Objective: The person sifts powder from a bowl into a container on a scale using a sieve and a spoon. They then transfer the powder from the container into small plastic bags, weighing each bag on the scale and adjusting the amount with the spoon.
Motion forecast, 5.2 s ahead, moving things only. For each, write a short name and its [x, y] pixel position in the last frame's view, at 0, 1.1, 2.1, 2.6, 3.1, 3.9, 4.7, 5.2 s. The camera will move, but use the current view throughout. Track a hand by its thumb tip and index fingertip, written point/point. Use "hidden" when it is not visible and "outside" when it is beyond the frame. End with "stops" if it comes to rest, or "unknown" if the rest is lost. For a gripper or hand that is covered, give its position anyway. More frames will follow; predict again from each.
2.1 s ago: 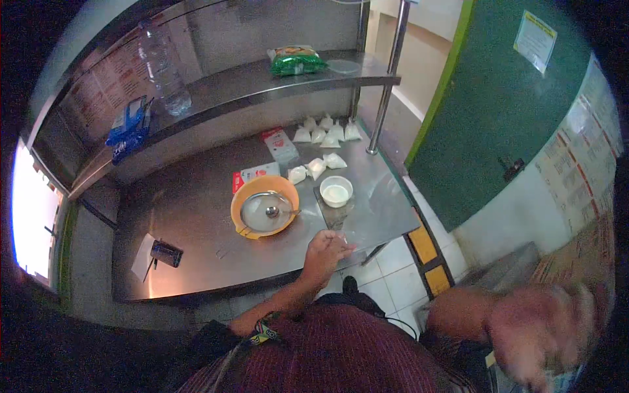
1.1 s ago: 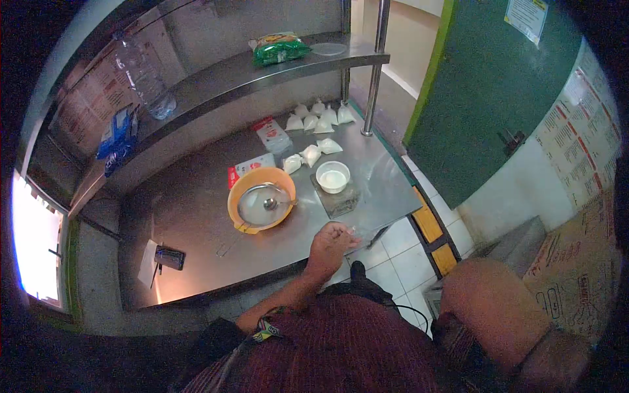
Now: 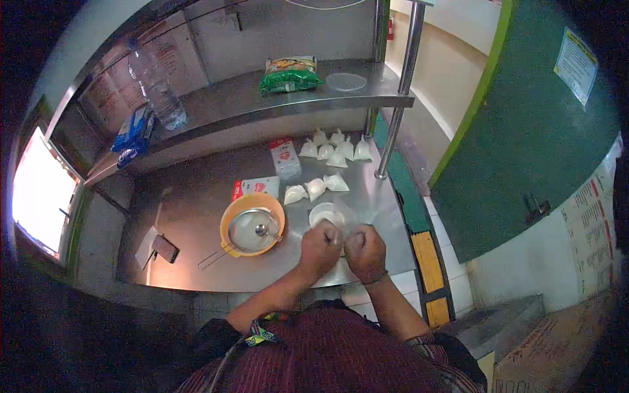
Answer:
small clear plastic bag: [343, 224] [345, 228] [364, 222] [361, 221] [345, 222] [358, 232] [344, 242] [326, 253]
left hand: [335, 224]/[328, 228] [338, 223]/[342, 232] [339, 207]/[334, 198] [352, 219]/[361, 230] [339, 222]/[331, 214] [348, 231]/[345, 222] [331, 231]/[333, 234] [314, 247]/[317, 249]
right hand: [345, 237]/[351, 234] [354, 225]/[357, 222] [361, 223]/[367, 222] [371, 216]/[373, 213] [351, 231]/[348, 230] [359, 230]/[358, 221] [339, 249]/[345, 237] [336, 256]/[336, 248]

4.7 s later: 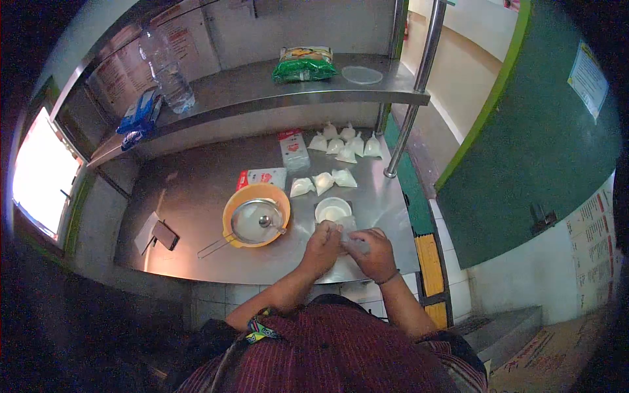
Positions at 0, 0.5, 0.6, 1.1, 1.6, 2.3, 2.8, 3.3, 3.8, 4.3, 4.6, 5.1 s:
small clear plastic bag: [352, 239] [332, 248] [329, 248] [289, 258] [257, 270] [251, 270] [256, 271] [275, 267] [298, 251] [309, 236] [311, 229] [314, 219]
metal spoon: [274, 226] [274, 226] [274, 226] [274, 226] [275, 227] [276, 217] [257, 216] [348, 213] [346, 222] [349, 217] [350, 215] [350, 211]
left hand: [339, 226]/[341, 229] [320, 242]/[323, 244] [316, 240]/[320, 244] [283, 264]/[299, 239] [264, 282]/[268, 259] [257, 281]/[261, 256] [262, 282]/[266, 259] [281, 280]/[285, 255] [308, 262]/[303, 242] [317, 242]/[311, 225] [316, 233]/[312, 221] [318, 222]/[312, 209]
right hand: [346, 245]/[353, 233] [342, 253]/[343, 245] [338, 253]/[340, 245] [300, 259]/[299, 254] [278, 233]/[283, 224] [272, 214]/[278, 208] [243, 219]/[245, 214] [355, 215]/[353, 209] [358, 214]/[356, 213] [371, 208]/[363, 208] [371, 206]/[364, 206] [384, 201]/[375, 202]

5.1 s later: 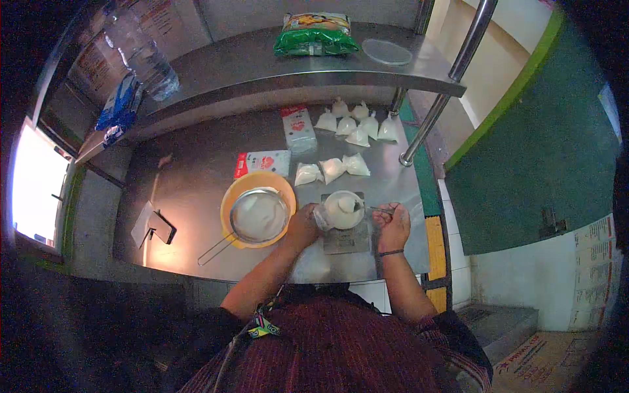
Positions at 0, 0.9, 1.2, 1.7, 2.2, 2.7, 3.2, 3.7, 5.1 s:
small clear plastic bag: [322, 218] [332, 208] [332, 209] [331, 212] [324, 213] [320, 220] [320, 218] [327, 209] [319, 217]
metal spoon: [362, 206] [356, 203] [350, 203] [340, 212] [351, 205] [354, 216] [361, 210] [358, 201] [357, 211]
left hand: [327, 222]/[320, 206] [342, 220]/[339, 199] [343, 221]/[339, 204] [343, 228]/[342, 209] [341, 226]/[334, 206] [334, 228]/[324, 214] [332, 228]/[317, 209] [337, 220]/[329, 201] [329, 226]/[316, 211]
right hand: [402, 202]/[392, 203] [392, 190]/[381, 191] [376, 185]/[366, 187] [349, 214]/[349, 213] [383, 209]/[372, 205] [370, 213]/[365, 210] [397, 202]/[387, 199] [406, 193]/[395, 191] [391, 213]/[378, 210]

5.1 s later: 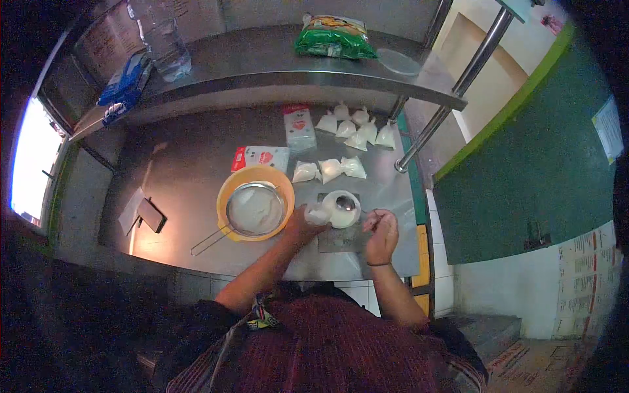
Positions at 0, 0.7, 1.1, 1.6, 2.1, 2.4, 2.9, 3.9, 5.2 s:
small clear plastic bag: [316, 214] [317, 218] [324, 213] [330, 207] [327, 209] [319, 215] [320, 218] [333, 208] [321, 222]
left hand: [327, 224]/[314, 208] [329, 228]/[317, 211] [333, 224]/[323, 206] [343, 220]/[336, 204] [341, 221]/[332, 205] [333, 223]/[323, 207] [333, 227]/[324, 212] [347, 219]/[342, 201] [335, 234]/[327, 216]
right hand: [390, 214]/[377, 210] [390, 212]/[379, 211] [406, 206]/[395, 203] [398, 206]/[381, 205] [373, 230]/[361, 226] [389, 215]/[378, 212] [371, 217]/[363, 214] [399, 204]/[390, 198] [374, 215]/[366, 211]

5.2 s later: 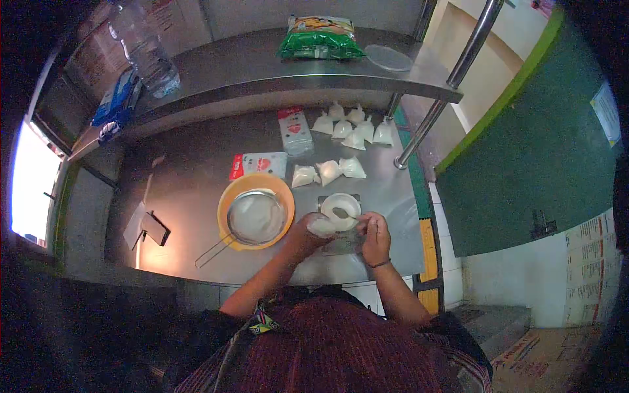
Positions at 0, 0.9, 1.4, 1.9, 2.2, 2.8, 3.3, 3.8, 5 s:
small clear plastic bag: [321, 227] [327, 250] [303, 257] [299, 261] [296, 264] [288, 268] [286, 265] [286, 267] [264, 275]
left hand: [337, 237]/[327, 220] [340, 257]/[330, 235] [310, 266]/[298, 247] [286, 259]/[293, 259] [287, 264]/[290, 261] [279, 261]/[278, 257] [282, 263]/[283, 265] [282, 269]/[283, 269] [266, 281]/[270, 261]
right hand: [374, 216]/[367, 212] [346, 244]/[337, 247] [316, 251]/[310, 251] [310, 253]/[304, 252] [306, 259]/[304, 257] [299, 266]/[303, 266] [293, 261]/[291, 260] [296, 256]/[294, 257] [273, 271]/[264, 269]

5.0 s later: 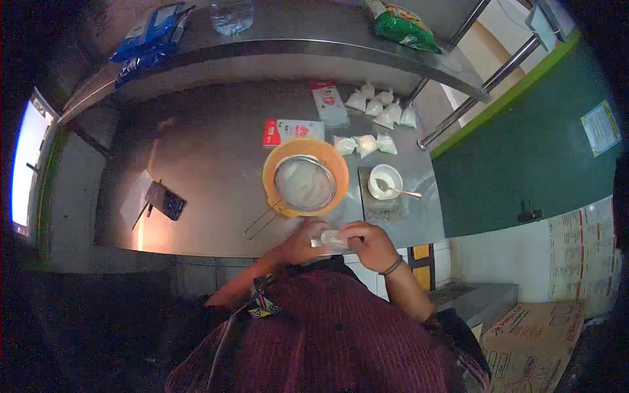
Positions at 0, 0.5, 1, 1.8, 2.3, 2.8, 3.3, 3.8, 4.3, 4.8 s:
small clear plastic bag: [332, 240] [345, 246] [350, 232] [374, 229] [375, 217] [385, 208] [383, 206] [368, 169] [355, 172] [360, 176]
left hand: [327, 248]/[328, 228] [333, 204]/[358, 232] [344, 201]/[357, 217] [373, 221]/[376, 217] [356, 217]/[349, 208] [372, 191]/[390, 199] [368, 192]/[375, 192] [337, 159]/[368, 145] [339, 153]/[350, 151] [352, 156]/[360, 154]
right hand: [352, 233]/[343, 232] [362, 237]/[356, 237] [368, 229]/[362, 225] [377, 230]/[384, 219] [399, 221]/[403, 207] [395, 226]/[391, 219] [405, 218]/[400, 209] [390, 184]/[385, 170] [399, 219]/[406, 210] [414, 184]/[407, 181]

